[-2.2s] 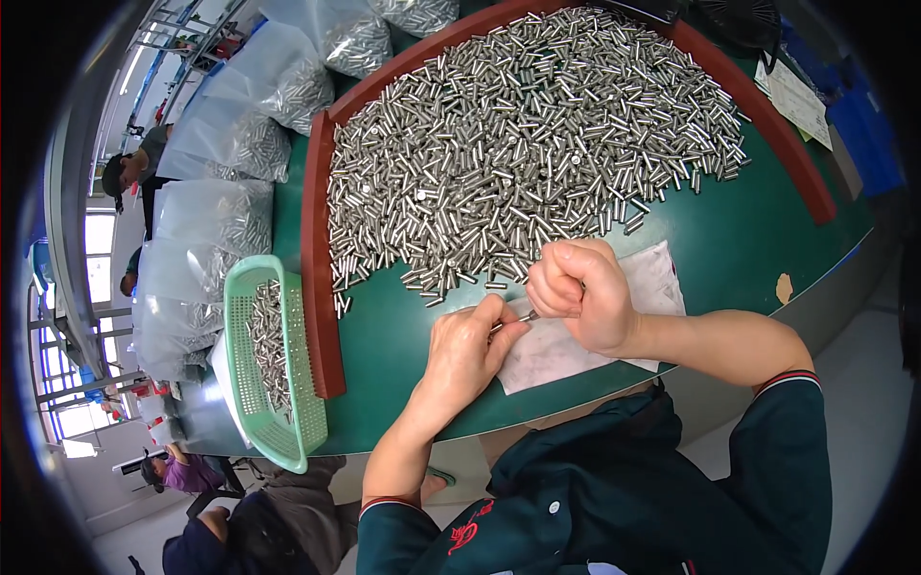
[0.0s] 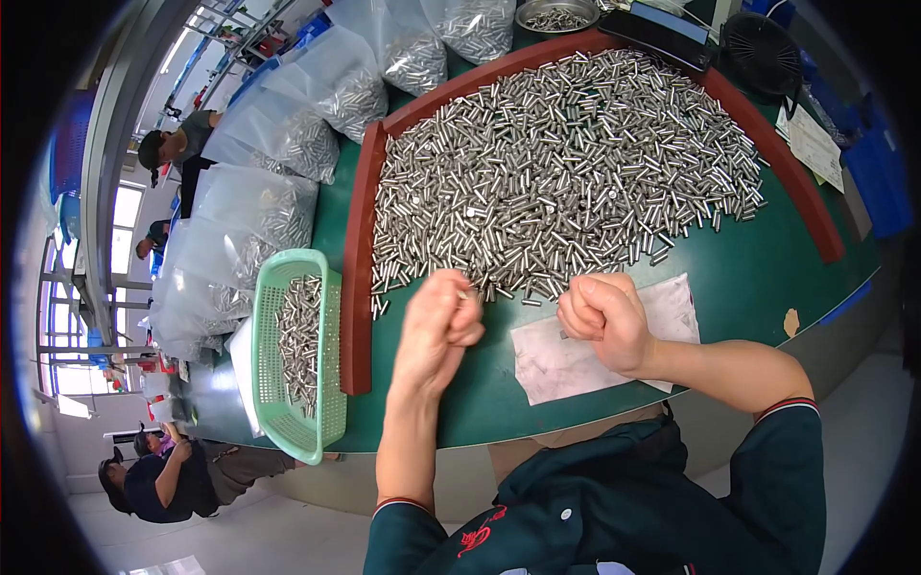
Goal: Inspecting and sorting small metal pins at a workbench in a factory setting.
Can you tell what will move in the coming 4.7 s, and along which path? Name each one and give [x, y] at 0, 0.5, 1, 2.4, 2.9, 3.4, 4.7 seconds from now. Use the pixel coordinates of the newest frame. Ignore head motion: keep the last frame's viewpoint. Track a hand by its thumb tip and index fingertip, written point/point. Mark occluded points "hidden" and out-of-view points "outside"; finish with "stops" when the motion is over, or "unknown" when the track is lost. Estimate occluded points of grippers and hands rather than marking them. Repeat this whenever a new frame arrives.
small steel pin: hidden hidden [472, 314] [554, 336] [556, 334] [555, 334] hidden
left hand: [445, 283]/[462, 290] [267, 326]/[245, 321] [475, 322]/[466, 318] [548, 343]/[546, 336] [546, 343]/[544, 336] [547, 343]/[545, 335] [452, 314]/[446, 313]
right hand: [579, 284]/[601, 324] [571, 289]/[595, 327] [578, 280]/[600, 321] [593, 264]/[612, 310] [587, 272]/[605, 318] [586, 276]/[604, 321] unknown

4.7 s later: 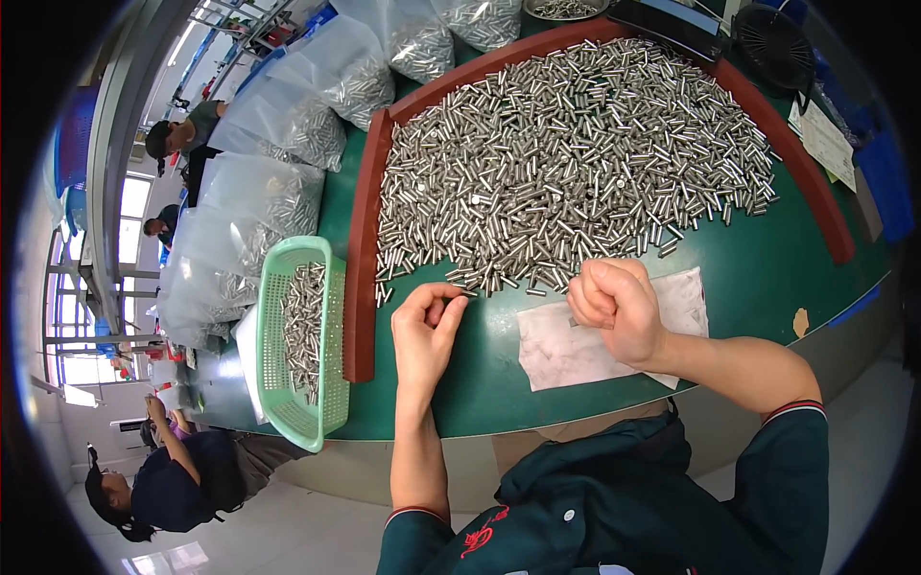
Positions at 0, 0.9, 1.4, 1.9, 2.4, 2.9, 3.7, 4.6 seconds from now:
small steel pin: [468, 293] [562, 322] [559, 324] [522, 311] hidden hidden hidden hidden
small steel pin: hidden hidden hidden hidden hidden [538, 323] [563, 328] [454, 309]
left hand: [458, 301]/[453, 299] [552, 331]/[544, 326] [551, 330]/[543, 326] [516, 313]/[522, 307] [454, 292]/[459, 302] [522, 326]/[519, 323] [550, 334]/[543, 335] [428, 287]/[449, 287]

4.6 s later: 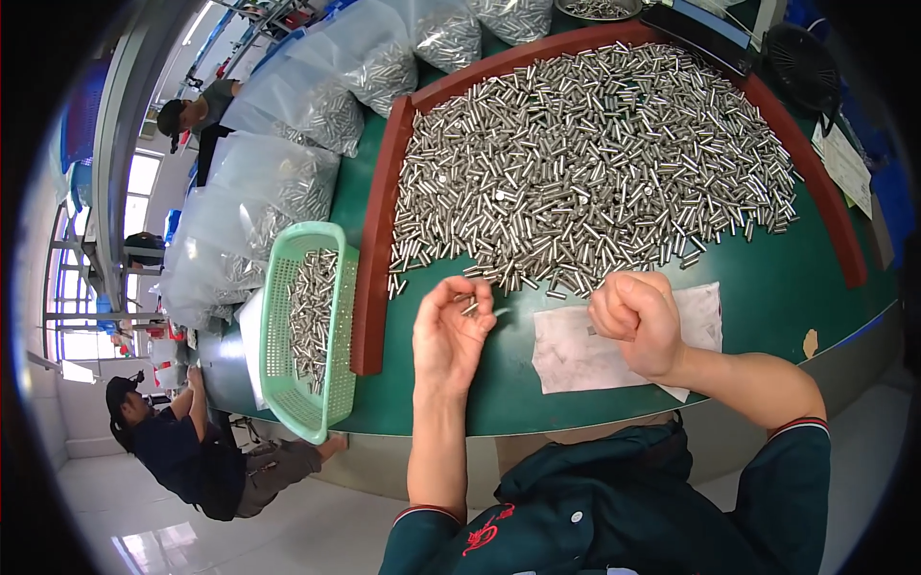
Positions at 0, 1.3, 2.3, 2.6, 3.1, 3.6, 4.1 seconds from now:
small steel pin: hidden [413, 268] [567, 326] [574, 332] [575, 332] [522, 318] [553, 296]
left hand: [445, 283]/[466, 284] [417, 271]/[409, 268] [568, 336]/[548, 334] [568, 340]/[558, 335] [566, 340]/[559, 337] [522, 321]/[525, 315] [546, 303]/[544, 293]
right hand: [615, 283]/[636, 323] [610, 280]/[631, 320] [606, 276]/[627, 318] [618, 267]/[637, 313] [617, 267]/[635, 316] [623, 269]/[638, 317] [631, 258]/[645, 309]

